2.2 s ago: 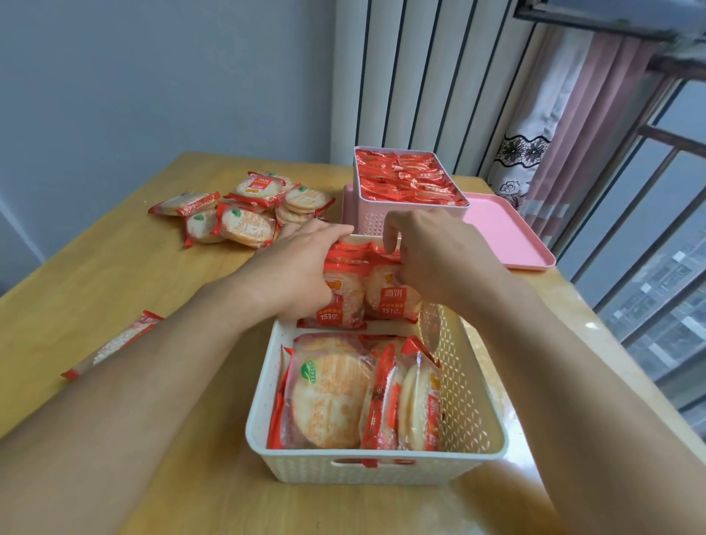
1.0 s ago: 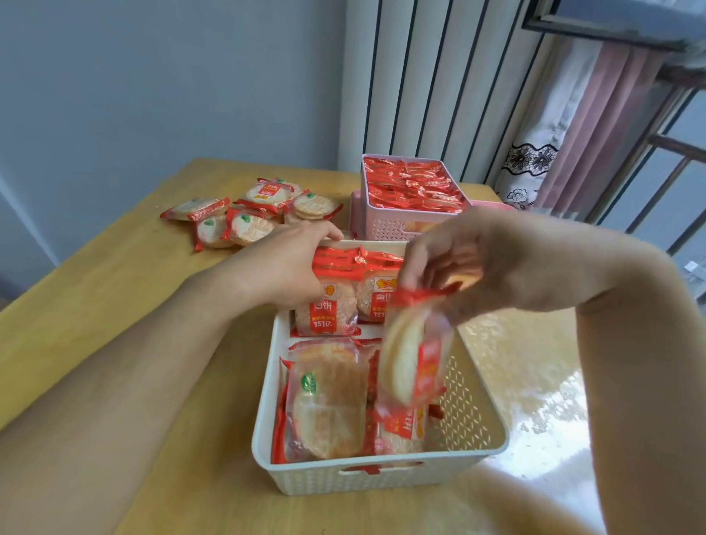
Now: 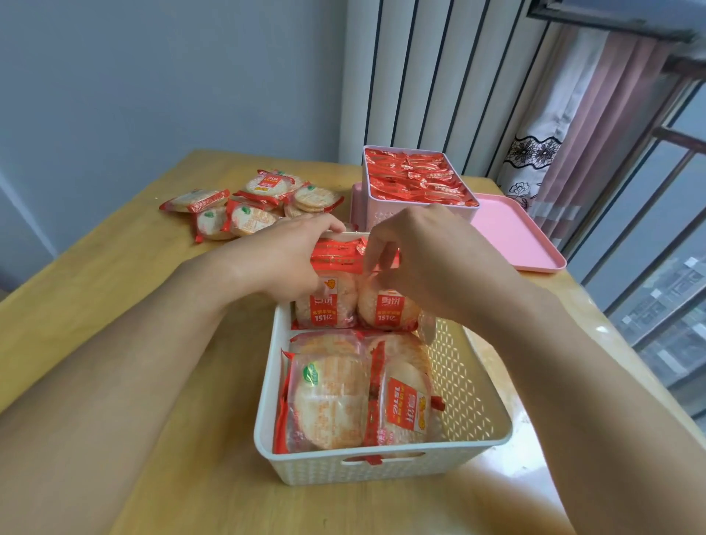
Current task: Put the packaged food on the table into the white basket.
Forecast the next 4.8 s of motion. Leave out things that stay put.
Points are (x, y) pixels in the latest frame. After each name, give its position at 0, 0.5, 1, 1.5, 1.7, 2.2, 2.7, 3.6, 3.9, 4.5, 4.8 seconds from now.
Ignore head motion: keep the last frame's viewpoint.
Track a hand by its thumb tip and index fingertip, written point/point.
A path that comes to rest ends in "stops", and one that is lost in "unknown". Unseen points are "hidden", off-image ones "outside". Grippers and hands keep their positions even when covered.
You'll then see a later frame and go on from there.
rice cracker packet: (329, 397) (334, 400) (364, 206) (330, 295) (324, 314) (324, 314) hidden hidden hidden hidden hidden
rice cracker packet: (403, 402) (403, 402) (403, 402) (403, 402) (410, 403) (394, 301) (331, 319) (324, 333) stops
rice cracker packet: hidden hidden (397, 361) (397, 361) (397, 361) (397, 361) (397, 361) (423, 413) (405, 373) (391, 317) (394, 307)
left hand: (330, 287)/(348, 223) (323, 283)/(350, 223) (350, 195)/(368, 215) (324, 285)/(351, 260) (342, 284)/(359, 236) (331, 266)/(359, 236) (322, 318)/(354, 215) (349, 322)/(359, 224) stops
right hand: (373, 280)/(360, 267) (351, 346)/(364, 354) (386, 235)/(395, 215) (413, 313)/(389, 300) (404, 389)/(371, 339) (406, 298)/(368, 276) (360, 290)/(360, 275) (400, 397)/(397, 365) (389, 319)/(374, 279) (383, 289)/(395, 281) (391, 283)/(398, 272)

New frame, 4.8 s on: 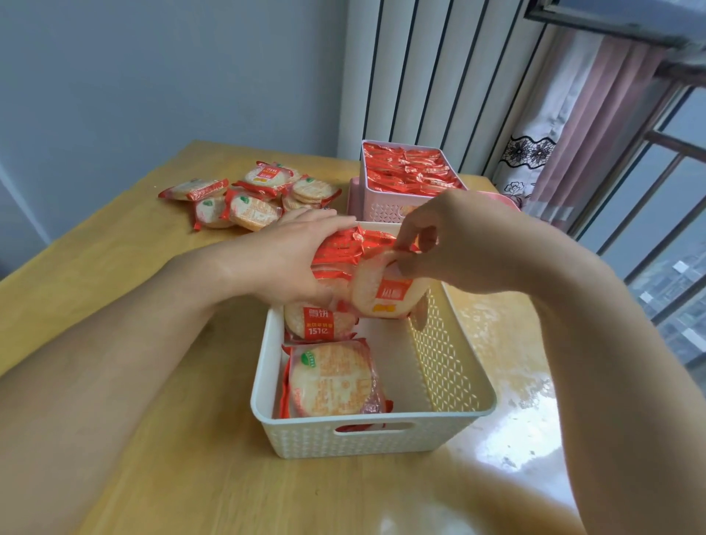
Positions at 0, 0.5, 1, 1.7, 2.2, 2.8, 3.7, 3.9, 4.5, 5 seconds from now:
rice cracker packet: (388, 287) (399, 271) (393, 291) hidden hidden (391, 300) (391, 300) (391, 300) (391, 300) hidden
rice cracker packet: (330, 379) (330, 379) (330, 379) (330, 379) (334, 379) (406, 226) (407, 238) (395, 209) (401, 224) (401, 271)
rice cracker packet: hidden hidden hidden hidden hidden (350, 188) (324, 325) stops
left hand: (343, 302)/(359, 211) (365, 251)/(359, 245) (317, 298)/(350, 203) (315, 301)/(353, 208) (317, 303)/(354, 213) (339, 195)/(338, 155) (332, 324)/(368, 245) (389, 250)/(386, 216) (389, 229)/(374, 184) (357, 336)/(368, 192)
right hand: (386, 266)/(393, 257) (390, 270)/(374, 209) (387, 284)/(390, 246) (334, 369)/(341, 343) (348, 406)/(348, 350) (410, 236)/(422, 203) (422, 256)/(403, 225) (420, 206)/(412, 223) (401, 248)/(410, 198) (406, 266)/(390, 219)

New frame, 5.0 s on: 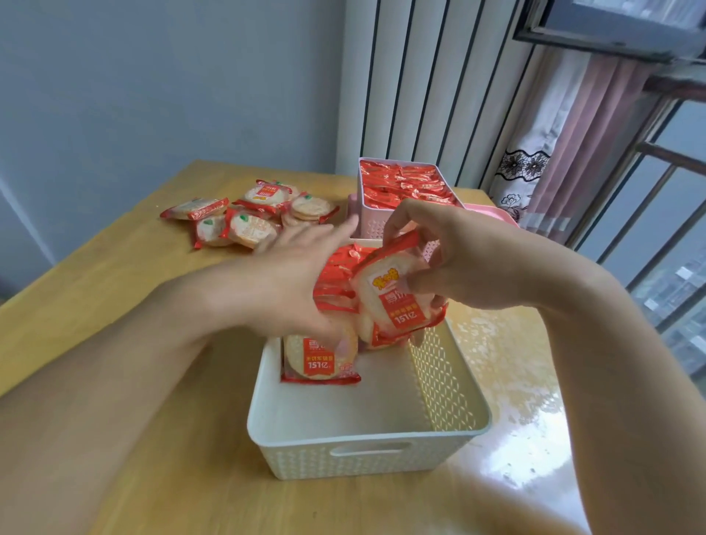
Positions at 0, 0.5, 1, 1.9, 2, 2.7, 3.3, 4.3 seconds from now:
rice cracker packet: (395, 290) (386, 333) stops
rice cracker packet: (128, 340) (128, 340) (128, 340) (212, 214) (250, 197) (334, 349) stops
bunch of rice cracker packets: (221, 223) (221, 223) (221, 223) (221, 223) (221, 223) (221, 223) (221, 223) (235, 242)
left hand: (354, 354)/(363, 212) (305, 352)/(350, 225) (311, 347)/(349, 230) (242, 230)/(221, 190) (290, 218)/(260, 175) (271, 200)/(298, 228) (256, 199)/(273, 221) (255, 232)/(229, 212)
right hand: (401, 284)/(384, 239) (399, 318)/(387, 289) (368, 326)/(385, 281) (263, 288)/(291, 237) (255, 280)/(293, 241) (344, 341)/(330, 316) (315, 281)/(318, 256) (285, 224)/(303, 221)

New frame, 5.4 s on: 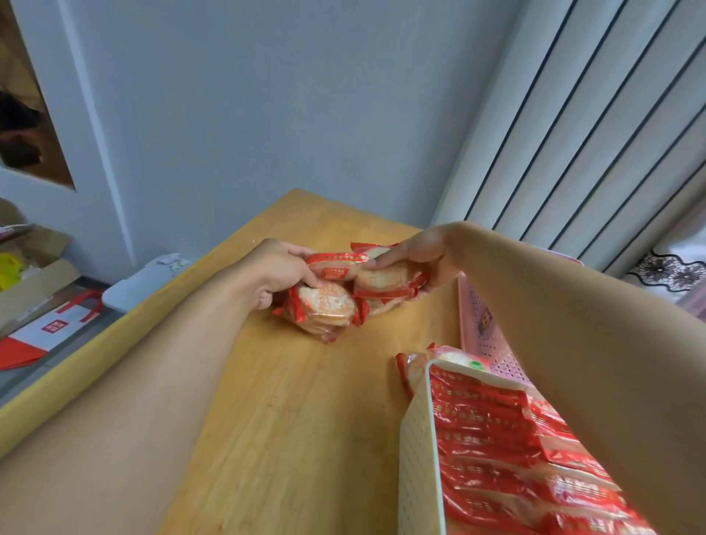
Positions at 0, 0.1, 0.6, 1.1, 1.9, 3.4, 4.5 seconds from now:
bunch of rice cracker packets: (322, 298) (321, 295) (322, 294) (327, 301) (347, 336) (307, 299) outside
bunch of rice cracker packets: (385, 279) (386, 273) (400, 251) (419, 258) (463, 337) (506, 270) (619, 469)
left hand: (323, 292)/(329, 264) (321, 289)/(327, 259) (322, 287)/(327, 260) (323, 290)/(335, 266) (365, 315)/(343, 302) (310, 272)/(265, 240) (513, 411)/(460, 342)
right hand: (368, 276)/(374, 280) (368, 273)/(373, 276) (376, 234)/(394, 251) (399, 249)/(402, 253) (441, 329)/(431, 344) (492, 227)/(485, 242) (579, 391)/(550, 350)

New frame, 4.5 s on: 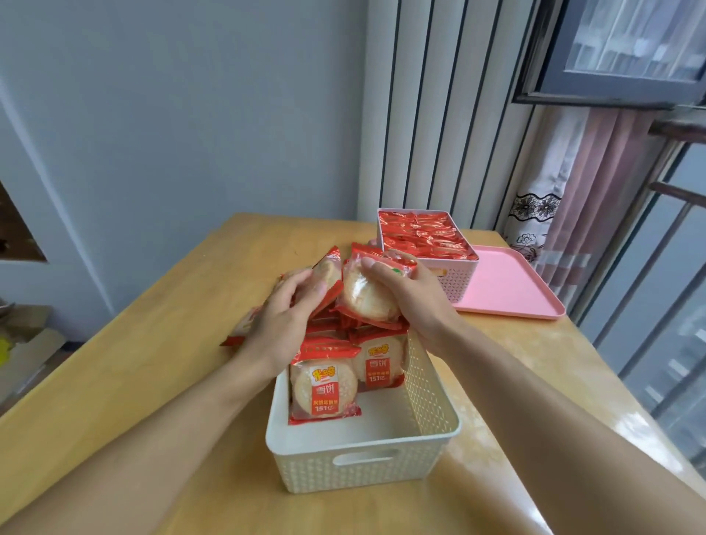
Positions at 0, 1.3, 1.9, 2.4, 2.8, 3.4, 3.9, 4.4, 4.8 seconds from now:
rice cracker packet: hidden (343, 238) (303, 288) (293, 341) (290, 363) (293, 355) (290, 362) stops
rice cracker packet: hidden (349, 289) (348, 294) (348, 297) (347, 300) (356, 261) (361, 305) (359, 332) (353, 339)
rice cracker packet: (323, 281) (295, 265) (291, 269) (291, 269) (291, 269) (291, 269) (291, 269) (295, 267) (286, 241)
left hand: (325, 279)/(320, 265) (302, 273)/(298, 252) (303, 272)/(303, 265) (326, 349)/(316, 241) (313, 364)/(306, 241) (314, 362)/(311, 238) (329, 315)/(335, 272) (311, 289)/(307, 249) (279, 225)/(284, 243)
right hand: (362, 264)/(372, 256) (355, 243)/(349, 242) (320, 318)/(332, 272) (315, 331)/(316, 316) (338, 328)/(313, 296) (367, 260)/(359, 239) (365, 299)/(353, 270) (361, 330)/(361, 302) (355, 330)/(348, 301)

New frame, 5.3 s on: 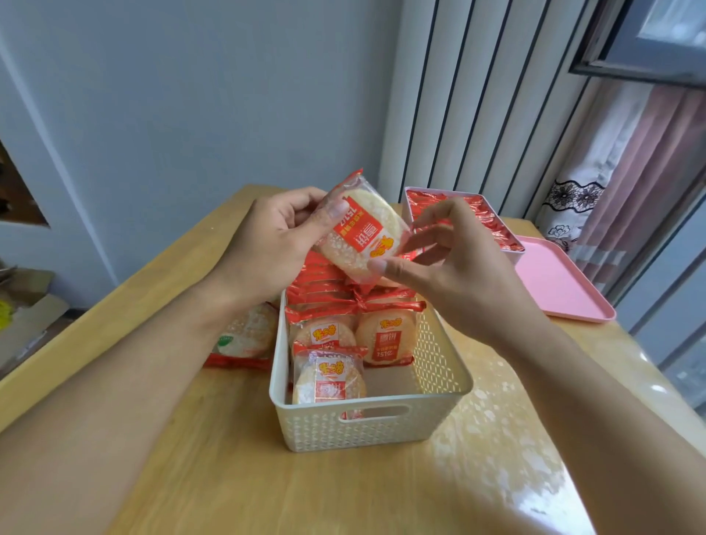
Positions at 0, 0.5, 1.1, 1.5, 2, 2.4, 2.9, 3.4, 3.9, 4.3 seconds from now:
bunch of rice cracker packets: (248, 336) (248, 336) (248, 336) (248, 336) (248, 336) (248, 336) (248, 336) (248, 336) (248, 336) (226, 332)
rice cracker packet: (329, 382) (330, 378) (337, 377) (325, 367) (329, 366) (329, 367) hidden hidden hidden hidden
rice cracker packet: (360, 229) (408, 304) (389, 355) (392, 356) (392, 356) (392, 356) (392, 356) (392, 356) (392, 356) hidden
rice cracker packet: (387, 256) (387, 256) (387, 256) (387, 256) (393, 261) (387, 273) (328, 364) (326, 375) stops
rice cracker packet: (377, 233) (377, 233) (377, 233) (377, 233) (377, 233) (377, 233) (377, 233) (374, 223) (401, 336) (366, 364)
left hand: (341, 206)/(349, 217) (357, 376)/(340, 320) (336, 381)/(322, 345) (338, 369)/(333, 317) (343, 378)/(329, 314) (332, 368)/(336, 312) (331, 357)/(314, 322) (354, 374)/(331, 317) (276, 287)/(255, 253) (268, 366)/(266, 281)
right hand: (371, 267)/(409, 229) (420, 303)/(399, 257) (385, 324)/(374, 302) (385, 255)/(393, 227) (392, 283)/(411, 233) (389, 301)/(396, 265) (381, 258)/(391, 253) (365, 244)/(392, 227) (421, 312)/(405, 276) (396, 364)/(400, 322)

